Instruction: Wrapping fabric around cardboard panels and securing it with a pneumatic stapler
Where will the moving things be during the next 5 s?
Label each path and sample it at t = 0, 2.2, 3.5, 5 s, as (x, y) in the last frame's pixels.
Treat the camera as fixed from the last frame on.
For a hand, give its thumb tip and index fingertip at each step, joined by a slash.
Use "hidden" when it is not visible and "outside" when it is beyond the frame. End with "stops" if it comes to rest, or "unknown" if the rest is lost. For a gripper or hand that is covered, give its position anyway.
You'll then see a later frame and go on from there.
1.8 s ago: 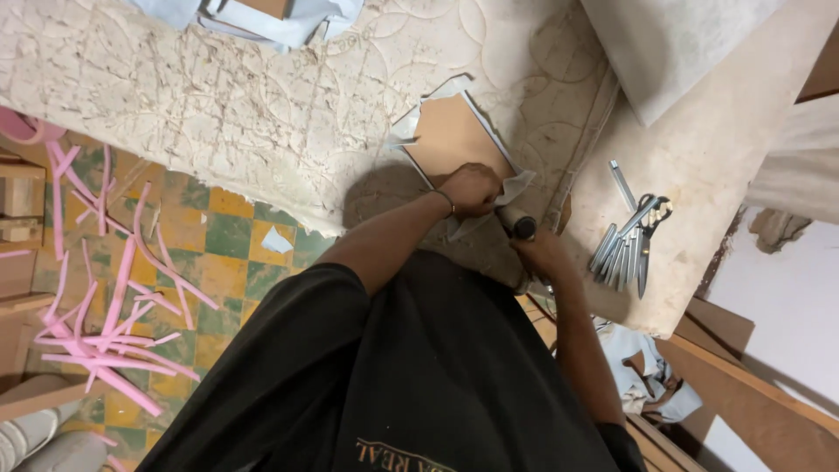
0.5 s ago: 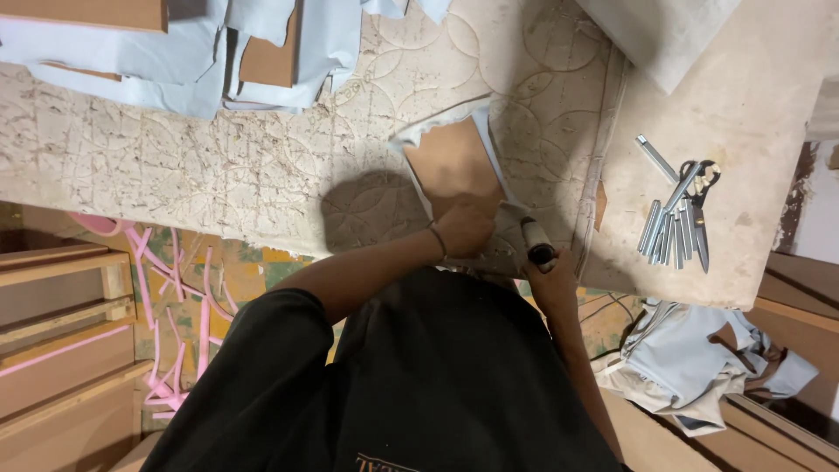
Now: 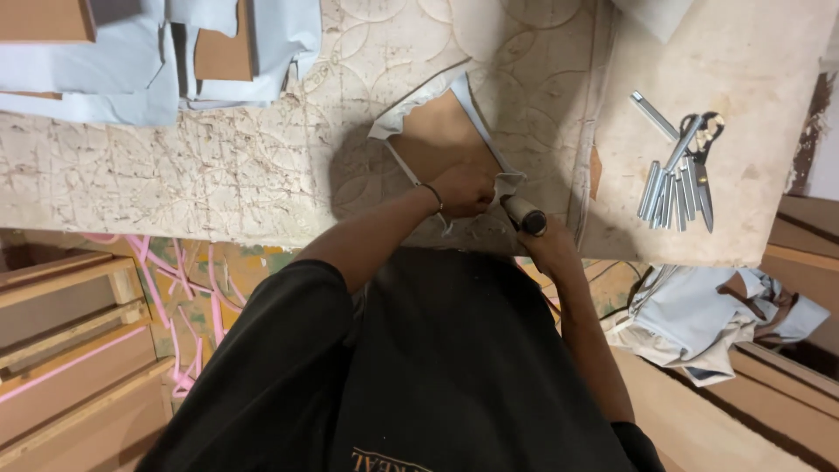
small cardboard panel wrapped in pale fabric: (443, 147) (462, 190) (461, 238) (476, 233)
pneumatic stapler: (524, 215) (577, 178) stops
left hand: (493, 203)/(481, 197) (425, 269)/(448, 202) (490, 274)/(483, 240) (494, 234)/(473, 220)
right hand: (513, 235)/(529, 229) (503, 152)/(493, 150) (484, 203)/(514, 167) (489, 212)/(491, 211)

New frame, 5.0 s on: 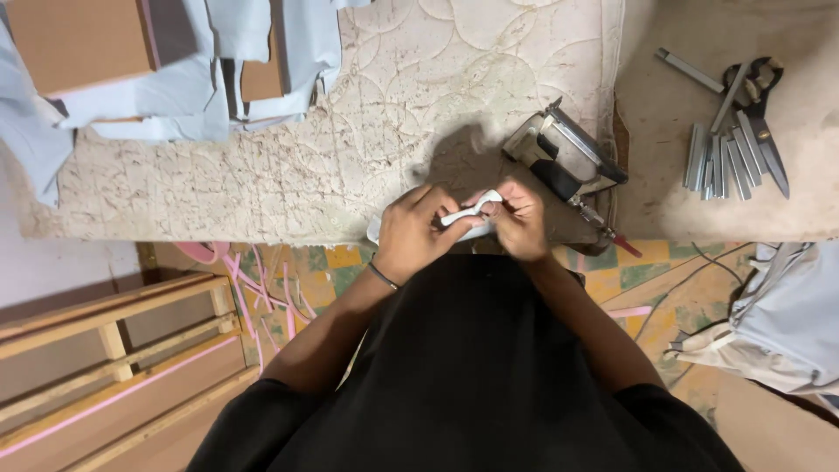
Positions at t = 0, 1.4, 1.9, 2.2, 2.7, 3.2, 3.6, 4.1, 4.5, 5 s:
small cardboard panel wrapped in pale fabric: (464, 223) (416, 226) (329, 298) stops
pneumatic stapler: (564, 155) (522, 228) (701, 154) (670, 165) (596, 190) (465, 235) stops
left hand: (475, 221)/(454, 209) (491, 259)/(472, 249) (334, 440)/(318, 427) (241, 466)/(258, 357) outside/(247, 345) outside/(270, 425) outside/(286, 416) outside/(273, 425) outside/(257, 454) outside
right hand: (479, 203)/(484, 203) (522, 223)/(540, 241) (636, 84)/(649, 101) unknown

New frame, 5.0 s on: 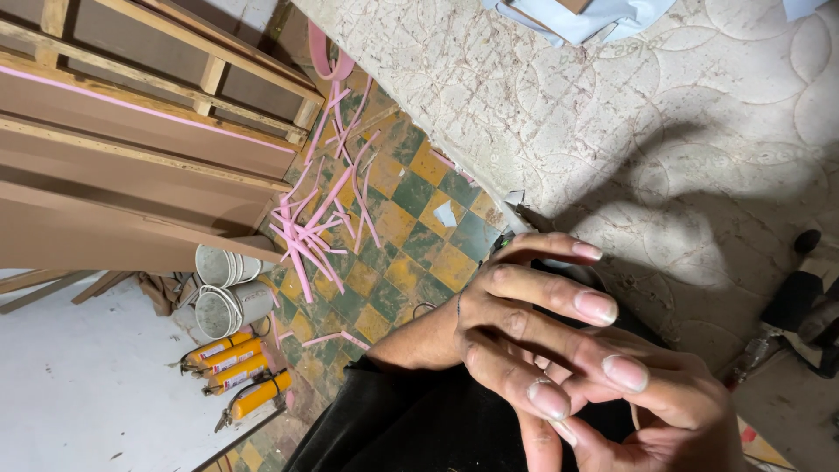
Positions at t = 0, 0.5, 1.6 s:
left hand: (543, 460)/(557, 402) (554, 433)/(557, 416) outside/(653, 459)
right hand: (559, 413)/(555, 399) (565, 408)/(569, 412) unknown

